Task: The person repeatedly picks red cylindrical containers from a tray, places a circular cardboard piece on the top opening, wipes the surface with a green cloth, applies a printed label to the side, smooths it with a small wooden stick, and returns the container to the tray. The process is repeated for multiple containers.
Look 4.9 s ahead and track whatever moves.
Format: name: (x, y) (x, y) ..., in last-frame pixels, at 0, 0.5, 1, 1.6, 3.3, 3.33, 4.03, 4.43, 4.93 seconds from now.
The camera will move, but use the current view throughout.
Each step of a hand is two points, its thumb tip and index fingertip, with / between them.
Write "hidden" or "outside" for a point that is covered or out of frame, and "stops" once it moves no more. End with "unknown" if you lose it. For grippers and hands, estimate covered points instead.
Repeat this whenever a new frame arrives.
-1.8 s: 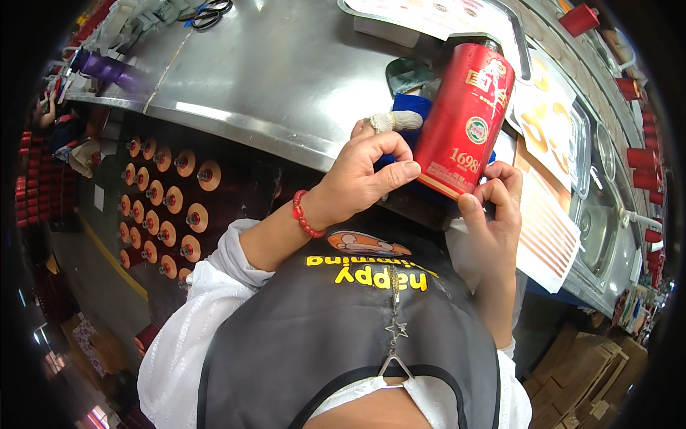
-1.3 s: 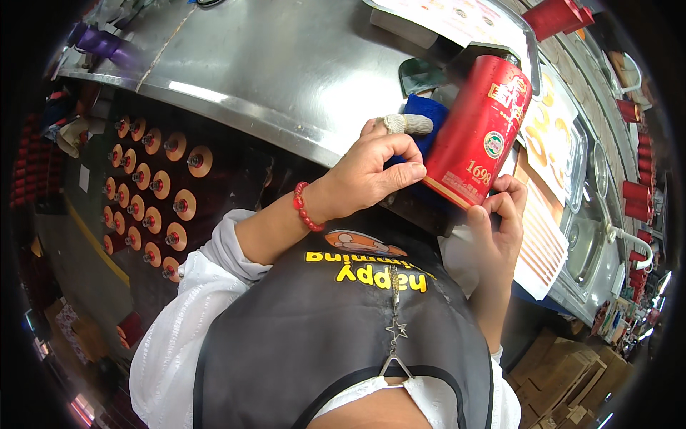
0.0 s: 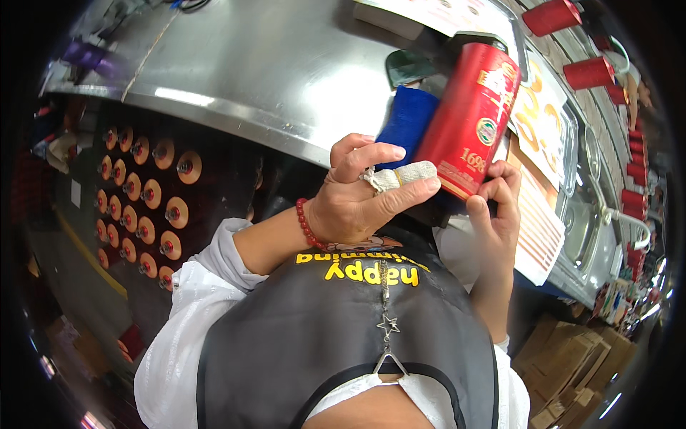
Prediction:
thin gold decal strip: (452, 188) (457, 194) (461, 199) (463, 198) (462, 194) (462, 194) (452, 190) stops
left hand: (402, 195)/(431, 184) (436, 213)/(463, 224) (414, 198)/(428, 216) (416, 195)/(434, 209) (417, 195)/(432, 210) (416, 194)/(430, 209) (414, 193)/(425, 209) (410, 191)/(421, 205) (433, 206)/(441, 208)
right hand: (464, 196)/(479, 204) (485, 196)/(474, 203) (478, 213)/(483, 215) (480, 211)/(482, 213) (474, 202)/(474, 208) (473, 202)/(474, 208) (470, 201)/(471, 207) (465, 200)/(469, 206) (464, 199)/(468, 201)

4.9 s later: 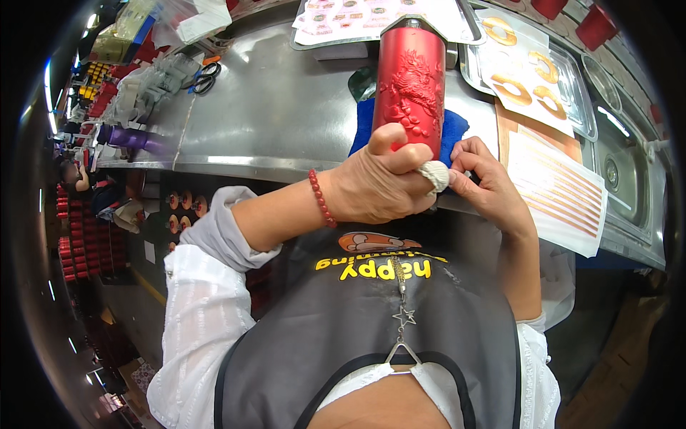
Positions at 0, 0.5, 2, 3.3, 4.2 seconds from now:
left hand: (414, 194)/(420, 193) (404, 171)/(410, 138) (380, 154)/(372, 106) (375, 156)/(374, 109) (402, 169)/(374, 91)
right hand: (444, 178)/(456, 179) (447, 180)/(453, 170) (438, 204)/(433, 169) stops

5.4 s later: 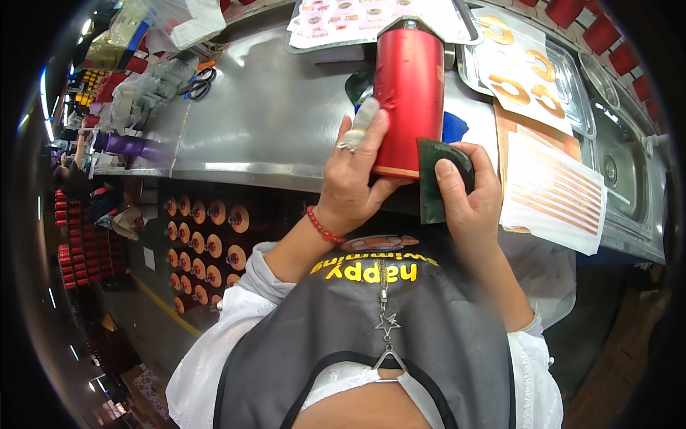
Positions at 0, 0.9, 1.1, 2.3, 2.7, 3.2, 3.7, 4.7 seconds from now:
red embossed bottle with gold lettering: (409, 101) (413, 91) (406, 101) (356, 139) (225, 302) (206, 320) hidden hidden
thin gold decal strip: (397, 172) (419, 177) (397, 176) hidden (261, 274) hidden hidden hidden
left hand: (411, 181)/(395, 116) (418, 184)/(421, 124) (403, 187)/(377, 124) (314, 58)/(337, 70) (179, 327)/(181, 317) (191, 326)/(194, 332) (188, 297)/(191, 304) (317, 137)/(262, 92)
right hand: (441, 161)/(445, 153) (447, 174)/(452, 163) (446, 176)/(451, 164) outside outside outside unknown

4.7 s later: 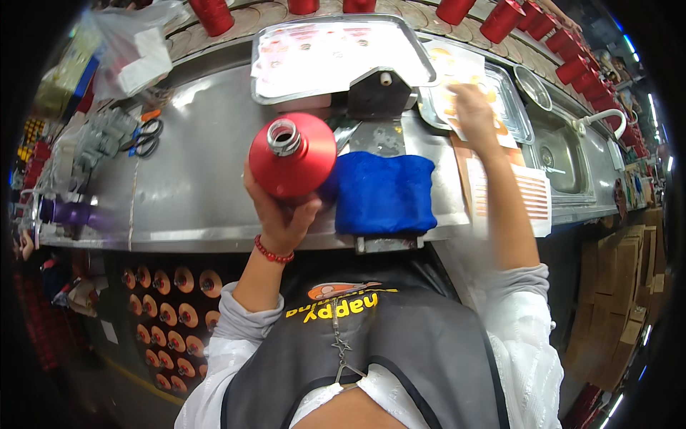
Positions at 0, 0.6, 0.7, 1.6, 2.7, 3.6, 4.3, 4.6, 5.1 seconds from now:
dark green scraper: hidden hidden hidden hidden (384, 100) hidden hidden (340, 118) (339, 117)
red bottle with glass neck: (293, 159) (276, 192) (273, 197) (295, 155) (283, 165) (283, 157) (284, 153) stops
gold ring decal: hidden (477, 76) (474, 69) (448, 28) (227, 62) (272, 142) stops
left hand: (317, 203)/(247, 155) (302, 231)/(237, 165) (300, 236)/(236, 169) (318, 205)/(254, 124) (279, 177)/(276, 97) (264, 164)/(249, 147) (259, 162)/(246, 121) (271, 160)/(250, 117) (270, 157)/(254, 117)
right hand: (455, 98)/(445, 85) (477, 69)/(488, 62) (474, 63)/(485, 57) (468, 25)/(462, 30) (344, 21)/(317, 20) (328, 81)/(302, 95) (320, 125)/(314, 107) (309, 129)/(309, 108) (311, 128)/(309, 109)

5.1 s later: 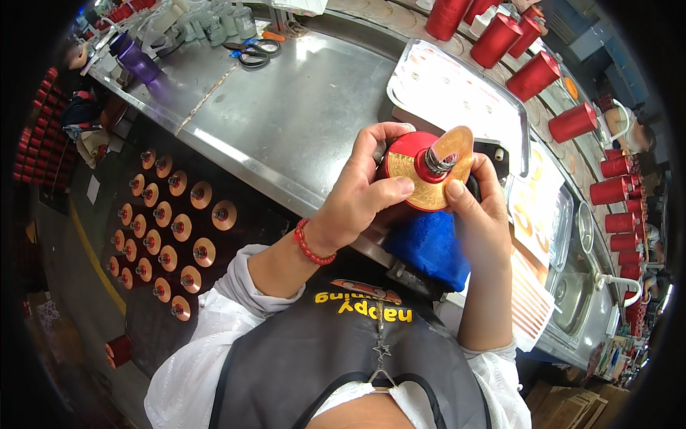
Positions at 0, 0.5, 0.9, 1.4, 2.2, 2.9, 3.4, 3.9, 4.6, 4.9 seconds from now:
red bottle with glass neck: (414, 178) (411, 183) (415, 180) (413, 182) (415, 184) (414, 194) (411, 187) (413, 197) (418, 194) (421, 192)
gold ring decal: (431, 174) (434, 174) (438, 166) (429, 178) (430, 179) (425, 188) (420, 177) (422, 191) (426, 185) (426, 183)
left hand: (411, 181)/(406, 131) (403, 159)/(401, 128) (415, 220)/(429, 209) (414, 223)/(418, 226) (417, 230)/(425, 228) (419, 217)/(397, 178) (423, 244)/(419, 212) (419, 220)/(395, 183) (402, 199)/(388, 142) (403, 198)/(390, 141)
right hand: (450, 182)/(451, 161) (450, 186)/(453, 163) (439, 191)/(451, 170) (448, 181)/(445, 164) (445, 187)/(451, 156) (446, 190)/(452, 181) (438, 192)/(447, 183) (446, 192)/(451, 189) (449, 189)/(458, 184) (465, 172)/(456, 157)

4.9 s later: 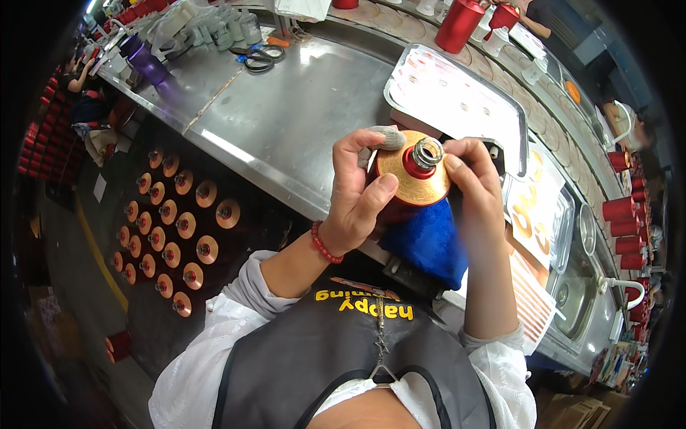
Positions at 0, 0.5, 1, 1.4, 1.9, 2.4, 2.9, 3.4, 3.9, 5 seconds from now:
dark green scraper: hidden hidden hidden hidden hidden hidden (441, 195) (450, 181) (467, 148) (435, 135)
red bottle with glass neck: (409, 178) (397, 186) (399, 182) (400, 182) (400, 182) (401, 178) (400, 176) (396, 170) (397, 177) (402, 176)
gold ring decal: (414, 169) (403, 173) (403, 171) (404, 171) (403, 170) (404, 168) (404, 167) (401, 162) (402, 170) (407, 168)
left hand: (392, 182)/(378, 130) (371, 163)/(378, 125) (397, 186)/(388, 132) (398, 189)/(390, 131) (396, 182)/(392, 129) (399, 227)/(413, 215) (419, 217)/(381, 122) (410, 214)/(380, 120) (389, 220)/(384, 131) (397, 193)/(399, 131)
right hand: (452, 159)/(444, 146) (436, 194)/(440, 158) (423, 182)/(433, 150) (422, 178)/(431, 149) (426, 178)/(431, 149) (442, 173)/(429, 151) (434, 202)/(438, 189) (445, 169)/(455, 160) (462, 125)/(468, 114) (430, 122)/(435, 111)

